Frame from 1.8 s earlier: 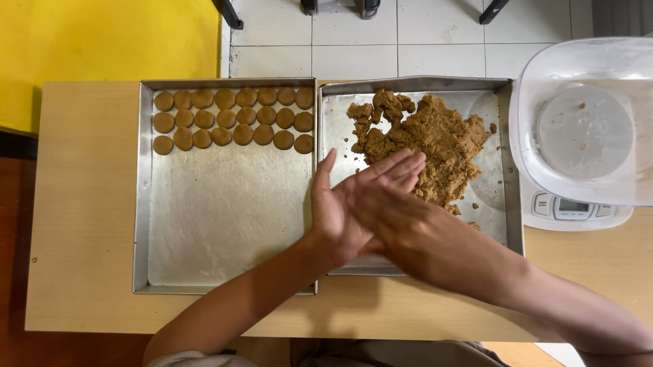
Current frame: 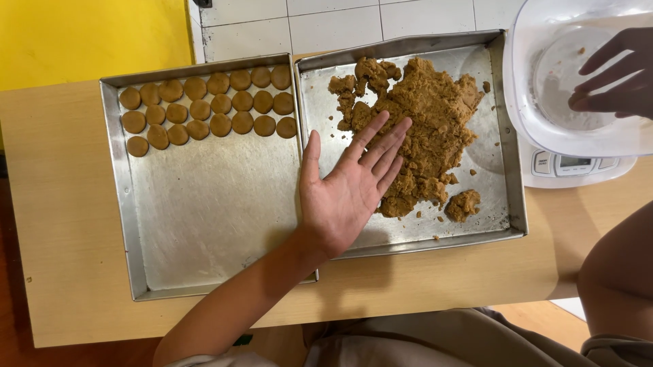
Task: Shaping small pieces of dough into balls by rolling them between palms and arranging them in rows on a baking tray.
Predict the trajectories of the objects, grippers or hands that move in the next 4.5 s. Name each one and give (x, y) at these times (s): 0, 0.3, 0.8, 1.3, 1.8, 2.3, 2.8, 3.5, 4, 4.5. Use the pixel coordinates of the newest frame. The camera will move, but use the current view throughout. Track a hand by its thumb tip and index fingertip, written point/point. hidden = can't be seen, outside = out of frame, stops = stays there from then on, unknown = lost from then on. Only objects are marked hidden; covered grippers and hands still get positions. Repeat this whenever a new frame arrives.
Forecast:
small piece of brown dough: (576, 102) (561, 105) (561, 105) (561, 105) (561, 105) (515, 120) (377, 195) (364, 183) (360, 180) (523, 114)
left hand: (316, 132)/(386, 112) (314, 132)/(386, 110) (313, 131)/(382, 112) (313, 133)/(381, 113) (311, 133)/(381, 113) (322, 133)/(387, 116) (345, 138)/(419, 146) (328, 136)/(399, 133) (310, 136)/(392, 120) (319, 133)/(394, 116)
right hand: (578, 101)/(589, 78) (579, 110)/(591, 63) (584, 109)/(593, 65) (584, 107)/(586, 72) (565, 115)/(565, 85) (519, 137)/(512, 113) (389, 200)/(388, 199) (408, 189)/(402, 169) (396, 200)/(361, 170) (514, 135)/(516, 110)

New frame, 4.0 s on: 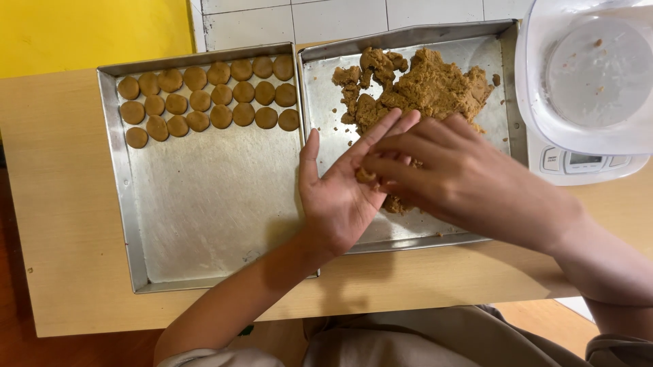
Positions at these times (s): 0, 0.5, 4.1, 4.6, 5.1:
small piece of brown dough: (365, 175) (536, 108) hidden hidden (411, 149)
right hand: (401, 196)/(366, 165) (525, 130)/(529, 104) unknown

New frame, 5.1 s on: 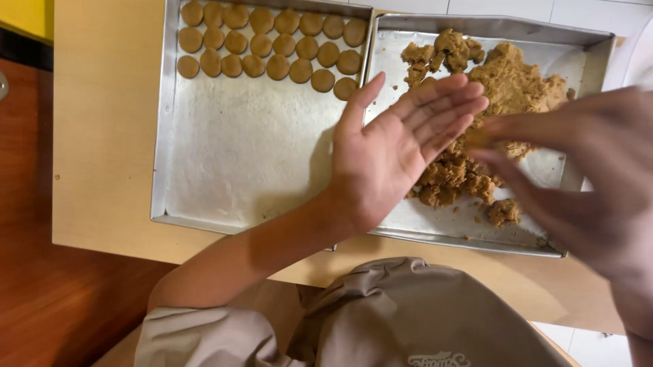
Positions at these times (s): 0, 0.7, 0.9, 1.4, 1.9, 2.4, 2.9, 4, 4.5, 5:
small piece of brown dough: (477, 139) (443, 130) (432, 128) (405, 121) (402, 124) (399, 128) (396, 130) (402, 127) hidden hidden
left hand: (383, 76)/(462, 83) (368, 72)/(445, 61) (381, 76)/(458, 71) (380, 65)/(449, 52) (398, 76)/(465, 68) (408, 79)/(470, 75) (391, 74)/(454, 66) (398, 76)/(447, 69) (408, 65)/(441, 90) (362, 53)/(459, 50)
right hand: (475, 151)/(480, 137) (394, 180)/(378, 123) (388, 204)/(373, 133) (431, 178)/(402, 127) (415, 205)/(392, 147) (417, 175)/(402, 118) (443, 176)/(412, 127) (424, 159)/(411, 94) (369, 211)/(354, 79) (449, 159)/(379, 39)

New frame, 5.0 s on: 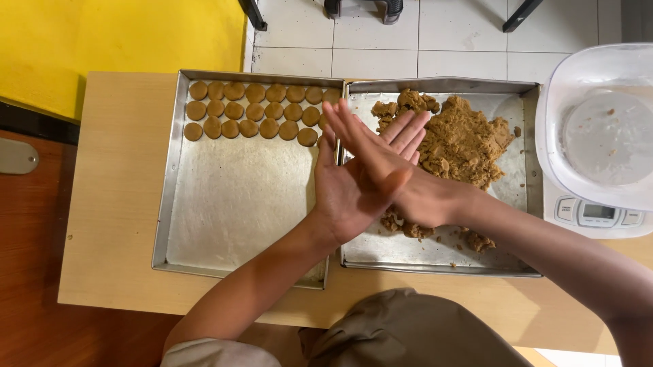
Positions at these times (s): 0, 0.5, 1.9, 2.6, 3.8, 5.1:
small piece of brown dough: hidden hidden (378, 178) (370, 182) (371, 184) (393, 207)
left hand: (331, 114)/(409, 106) (333, 115)/(409, 103) (333, 117)/(418, 110) (316, 126)/(395, 128) (321, 133)/(390, 144) (366, 137)/(436, 158)
right hand: (392, 188)/(338, 105) (351, 248)/(305, 138) (401, 182)/(343, 96) (372, 201)/(360, 164) (382, 200)/(361, 161) (395, 187)/(372, 160)

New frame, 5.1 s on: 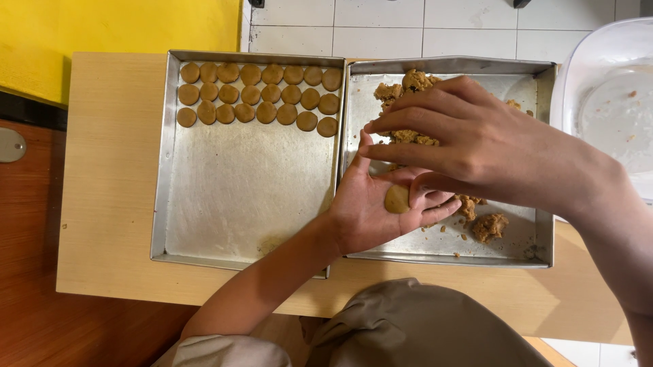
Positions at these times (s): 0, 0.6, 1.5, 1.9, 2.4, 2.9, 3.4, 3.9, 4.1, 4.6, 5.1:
small piece of brown dough: (397, 199) (380, 181) (274, 116) (201, 141) (184, 136) stops
left hand: (369, 125)/(444, 147) (333, 122)/(411, 108) (388, 169)/(403, 145) (400, 182)/(424, 165) (402, 189)/(423, 176) (403, 191)/(425, 174) (405, 193)/(428, 179) (407, 193)/(430, 184) (409, 193)/(431, 183) (372, 154)/(386, 167) (366, 184)/(381, 201)
right hand: (400, 180)/(375, 152) (392, 208)/(375, 161) (266, 117)/(266, 114) (200, 132)/(198, 134) (188, 123)/(178, 122) (200, 117)/(178, 120) (195, 137)/(175, 115) (180, 127)/(179, 111) (182, 129)/(177, 112) (248, 74)/(240, 86) (446, 202)/(455, 188)

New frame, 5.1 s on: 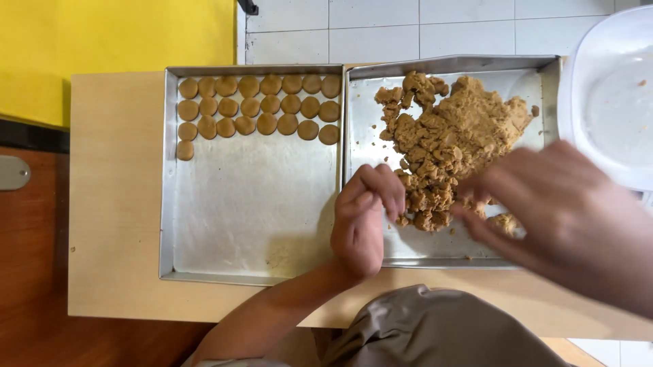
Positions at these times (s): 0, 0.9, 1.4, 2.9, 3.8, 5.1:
left hand: (372, 198)/(388, 214) (336, 253)/(333, 224) (356, 245)/(345, 224) (359, 130)/(401, 126) (377, 134)/(419, 140) (356, 135)/(408, 126)
right hand: (456, 211)/(463, 196) (453, 270)/(432, 255) (459, 265)/(432, 260) (489, 189)/(448, 145) (491, 169)/(457, 151) (463, 194)/(444, 174)

